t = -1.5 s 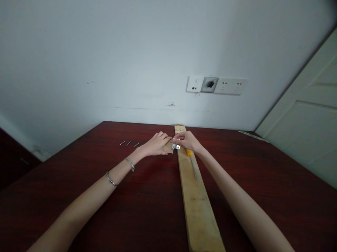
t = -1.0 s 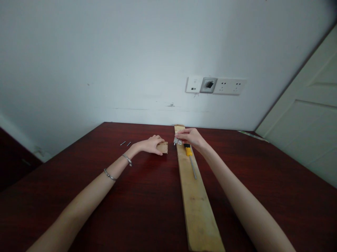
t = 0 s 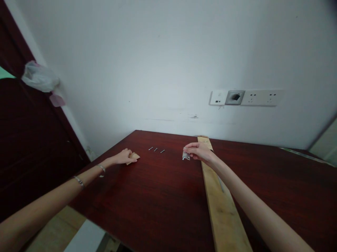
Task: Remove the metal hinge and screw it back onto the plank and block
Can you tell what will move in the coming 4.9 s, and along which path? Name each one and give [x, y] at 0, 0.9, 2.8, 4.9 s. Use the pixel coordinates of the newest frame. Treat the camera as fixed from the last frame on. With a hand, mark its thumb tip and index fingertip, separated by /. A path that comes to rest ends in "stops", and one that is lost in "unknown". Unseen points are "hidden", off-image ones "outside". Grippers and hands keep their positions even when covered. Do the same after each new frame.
small wooden block: [134, 157] [128, 161] stops
metal hinge: [186, 156] [170, 156] [166, 162] [153, 169]
silver screw: [183, 159] [166, 161] [161, 162] hidden
left hand: [137, 160]/[131, 157] [155, 167]/[156, 155] [164, 163]/[163, 163] unknown
right hand: [182, 150]/[184, 150] [167, 151]/[168, 152] [164, 158]/[164, 158] [165, 156]/[164, 157]

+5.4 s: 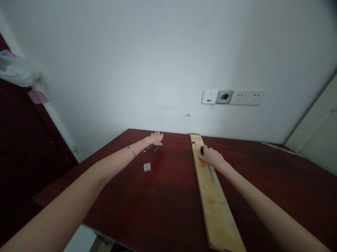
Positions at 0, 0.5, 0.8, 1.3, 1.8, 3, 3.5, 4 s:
long wooden plank: [209, 183] [209, 183] [208, 180] [209, 165] [154, 122] hidden hidden [135, 139]
yellow and black screwdriver: [208, 164] [222, 163] [242, 167] [258, 165] [235, 164] [159, 167] stops
left hand: [161, 145]/[162, 138] [188, 154]/[202, 148] [194, 159]/[212, 162] [189, 147]/[202, 146] [139, 128]/[146, 121] unknown
right hand: [201, 155]/[204, 151] [216, 155]/[217, 152] [234, 157]/[235, 151] [247, 153]/[248, 149] [226, 155]/[228, 154] [155, 163]/[156, 155] [154, 162]/[156, 157] [160, 155]/[163, 152]

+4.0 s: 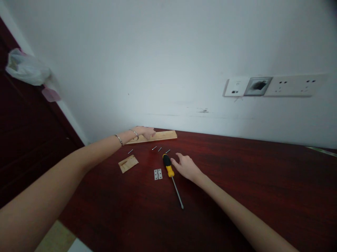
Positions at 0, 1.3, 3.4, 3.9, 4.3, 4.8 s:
long wooden plank: [143, 139] [139, 140] [135, 142] stops
yellow and black screwdriver: [171, 176] [171, 175] [150, 168] [140, 173] [140, 175] [142, 178]
left hand: [148, 142]/[151, 138] [150, 152]/[152, 150] [134, 146]/[132, 144] [139, 139]/[135, 138] [155, 132]/[152, 132] [179, 142]/[179, 141]
right hand: [172, 159]/[175, 155] [168, 171]/[174, 168] [147, 162]/[151, 161] [139, 166]/[144, 164] [138, 166]/[144, 165] [188, 156]/[187, 157]

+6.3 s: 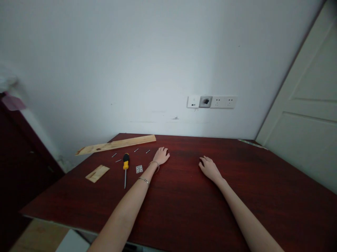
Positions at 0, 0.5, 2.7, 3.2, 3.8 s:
long wooden plank: [119, 143] [119, 143] [121, 145] [124, 140] [142, 126]
left hand: [169, 153]/[167, 150] [169, 154]/[167, 150] [88, 157]/[100, 149] [89, 154]/[98, 148] [113, 126]/[118, 124]

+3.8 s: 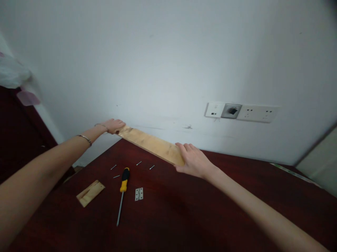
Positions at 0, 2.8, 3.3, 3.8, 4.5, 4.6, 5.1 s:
long wooden plank: [147, 142] [222, 218] [220, 218] [212, 218] stops
left hand: [116, 132]/[123, 128] [204, 159]/[208, 162] [204, 159]/[207, 162] [197, 158]/[206, 158] [172, 172]/[176, 161] [157, 173]/[162, 161] [88, 192]/[87, 178]

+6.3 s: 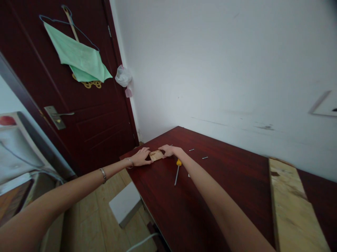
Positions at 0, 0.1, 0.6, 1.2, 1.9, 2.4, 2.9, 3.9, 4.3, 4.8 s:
long wooden plank: [294, 210] [294, 210] [294, 210] [294, 210] [294, 210] [308, 248] [304, 248] [296, 247] stops
small wooden block: [156, 155] [156, 154] [184, 150] [240, 186] [244, 187] [246, 187] [252, 193] stops
left hand: [153, 162]/[150, 155] [152, 161]/[151, 153] [175, 156]/[180, 146] [224, 188]/[233, 177] [228, 187]/[236, 174] [234, 190]/[241, 179] [242, 196]/[246, 184] [245, 198]/[247, 184] [245, 199]/[248, 183] [250, 199]/[252, 177]
right hand: [163, 159]/[157, 149] [163, 158]/[158, 149] [191, 158]/[188, 142] [253, 202]/[252, 178] [271, 192]/[280, 177] [292, 205]/[298, 200] [293, 204]/[298, 199] [293, 204]/[298, 199] [291, 202]/[297, 200] [298, 197]/[310, 190]

